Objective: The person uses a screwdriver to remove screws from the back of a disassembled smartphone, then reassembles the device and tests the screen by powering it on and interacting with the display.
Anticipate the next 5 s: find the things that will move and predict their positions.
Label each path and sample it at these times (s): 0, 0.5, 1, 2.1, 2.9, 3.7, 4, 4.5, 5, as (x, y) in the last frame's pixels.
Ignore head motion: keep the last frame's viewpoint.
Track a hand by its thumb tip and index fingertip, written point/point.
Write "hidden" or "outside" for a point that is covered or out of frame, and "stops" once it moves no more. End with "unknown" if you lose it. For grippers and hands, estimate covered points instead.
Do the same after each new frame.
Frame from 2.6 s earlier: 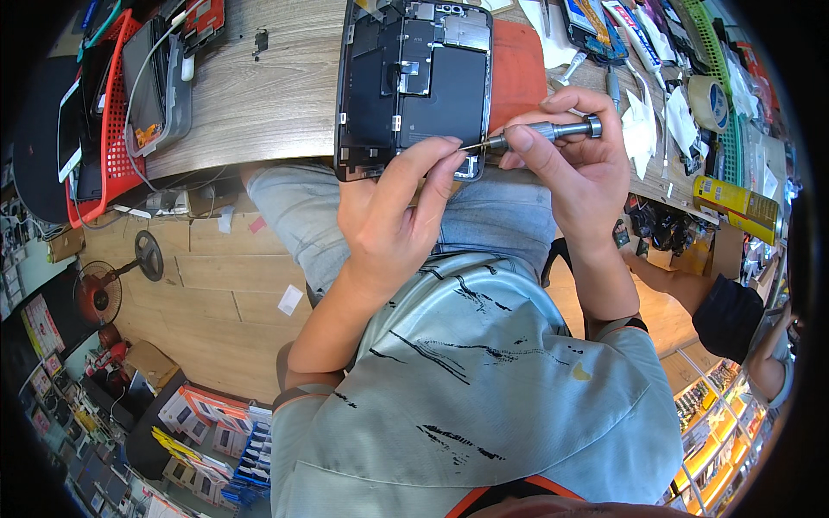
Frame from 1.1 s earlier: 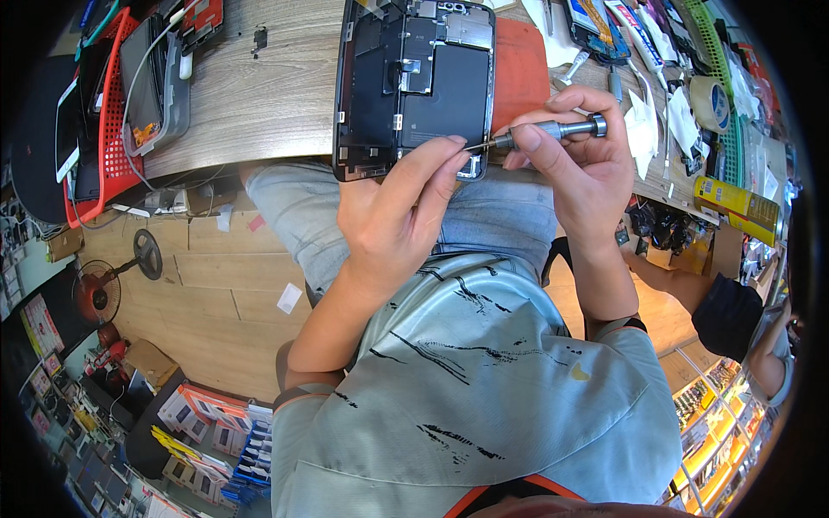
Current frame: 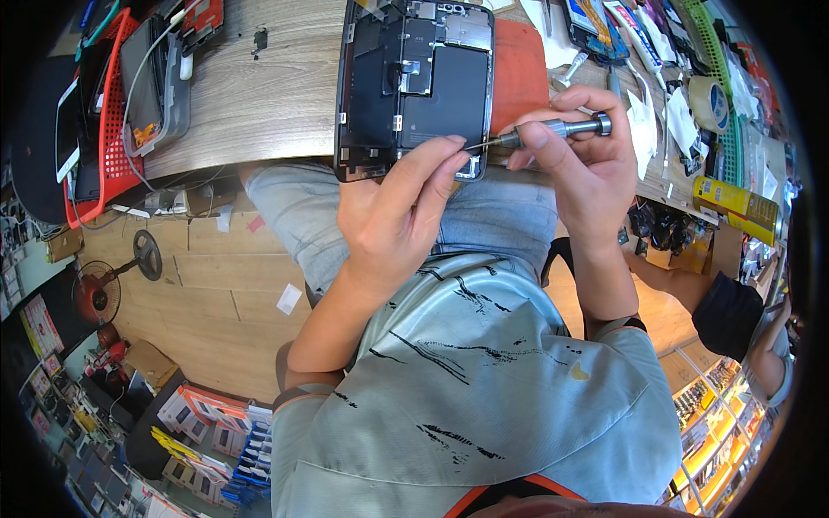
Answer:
silver precision screwdriver: (549, 131) (540, 34) (513, 23) (454, 4) outside outside outside outside (555, 90)
right hand: (528, 134)/(558, 98) (503, 31)/(540, 7) (479, 22)/outside (443, 32)/outside (445, 17)/outside (440, 20)/outside (437, 23)/outside (450, 14)/outside (518, 91)/(553, 40)

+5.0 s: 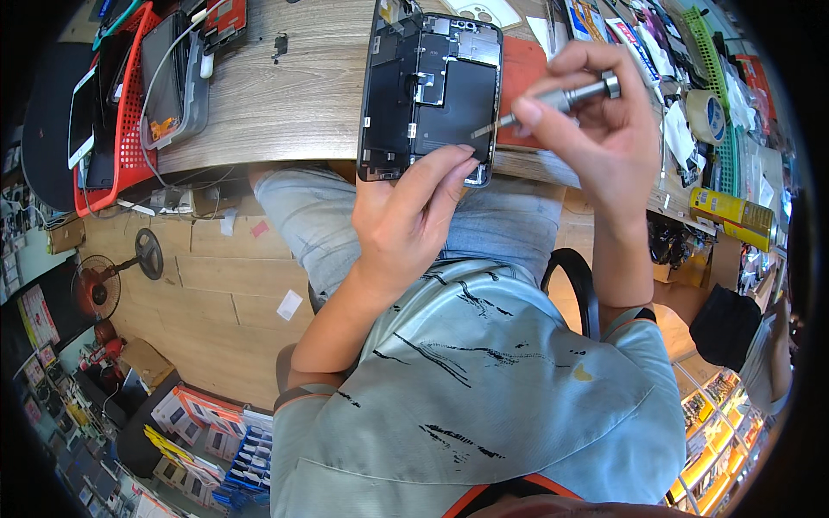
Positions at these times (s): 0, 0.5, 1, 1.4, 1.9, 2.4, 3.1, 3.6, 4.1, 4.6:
silver precision screwdriver: (554, 102) (542, 133) (539, 134) (538, 134) (537, 133) (538, 133) (538, 133) (557, 112) (499, 20) (483, 20)
right hand: (521, 103)/(553, 55) (514, 143)/(547, 98) (508, 145)/(542, 100) (508, 145)/(540, 100) (507, 144)/(539, 99) (508, 144)/(540, 99) (508, 144)/(541, 99) (531, 114)/(562, 77) (467, 23)/outside (456, 26)/outside

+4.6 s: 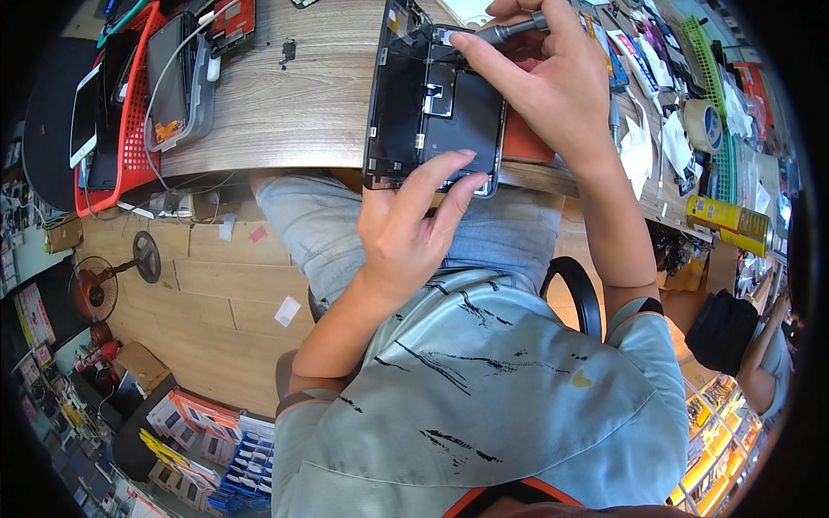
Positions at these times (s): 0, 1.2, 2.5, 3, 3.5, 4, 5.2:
silver precision screwdriver: (495, 34) (415, 5) (418, 9) (524, 28) (542, 168) stops
left hand: (475, 179)/(465, 157) (470, 179)/(459, 156) (466, 178)/(453, 159) (464, 177)/(453, 161) (452, 167)/(450, 152) (451, 168)/(451, 152) (450, 174)/(453, 156)
right hand: (469, 39)/(505, 14) (410, 18)/(447, 2) (429, 21)/(447, 5) (504, 32)/(503, 6) (536, 167)/(549, 138) stops

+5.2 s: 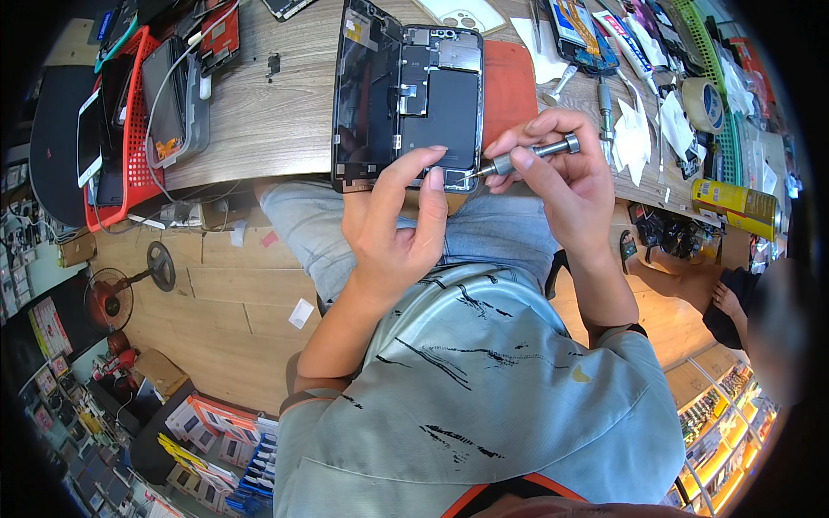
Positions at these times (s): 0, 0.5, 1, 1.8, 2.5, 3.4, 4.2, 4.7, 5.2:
silver precision screwdriver: (525, 157) (523, 156) (526, 153) (524, 144) (523, 145) (522, 144) (521, 145) (521, 147) (553, 78)
left hand: (433, 172)/(433, 154) (433, 172)/(433, 154) (442, 179)/(438, 159) (452, 175)/(445, 166) (452, 176)/(446, 167) (455, 177)/(446, 168) (458, 179)/(444, 170) (460, 181)/(445, 169) (459, 181)/(438, 165)
right hand: (520, 156)/(531, 126) (518, 154)/(529, 127) (525, 150)/(532, 123) (525, 137)/(534, 111) (520, 140)/(532, 112) (519, 137)/(530, 111) (517, 139)/(529, 111) (517, 140)/(529, 112) (547, 67)/(562, 39)

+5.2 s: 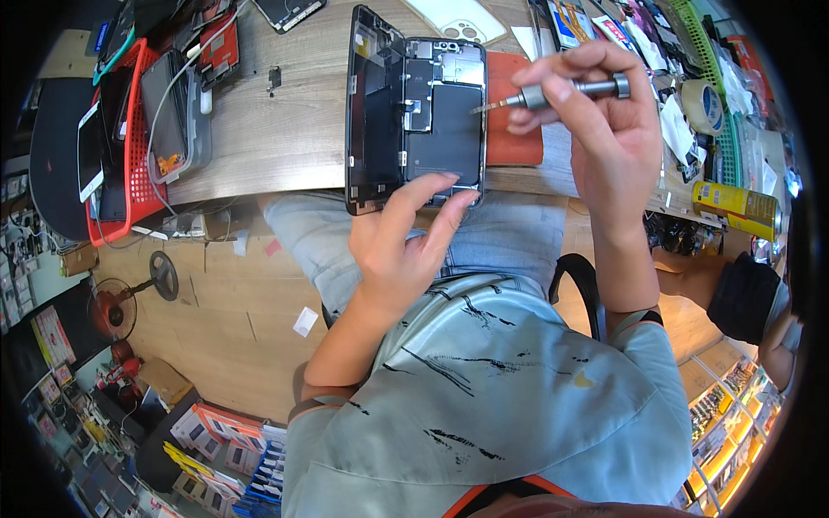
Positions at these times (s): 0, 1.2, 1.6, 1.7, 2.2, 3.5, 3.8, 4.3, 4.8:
opened black smartphone: (416, 117) (420, 131) (420, 132) (420, 133) (421, 131) (426, 129) (425, 121) stops
silver precision screwdriver: (557, 93) (477, 29) (474, 31) (473, 30) (474, 31) (406, 31) (406, 23) hidden hidden
left hand: (463, 196)/(443, 181) (473, 211)/(453, 187) (472, 211)/(451, 182) (472, 211)/(450, 183) (474, 211)/(453, 188) (472, 210)/(452, 191) (472, 202)/(452, 185) stops
right hand: (551, 83)/(565, 53) (450, 37)/(459, 2) (449, 37)/(456, 4) (447, 38)/(457, 3) (449, 39)/(456, 4) (419, 20)/(411, 1) (403, 12)/outside (392, 9)/(423, 0) (391, 8)/outside

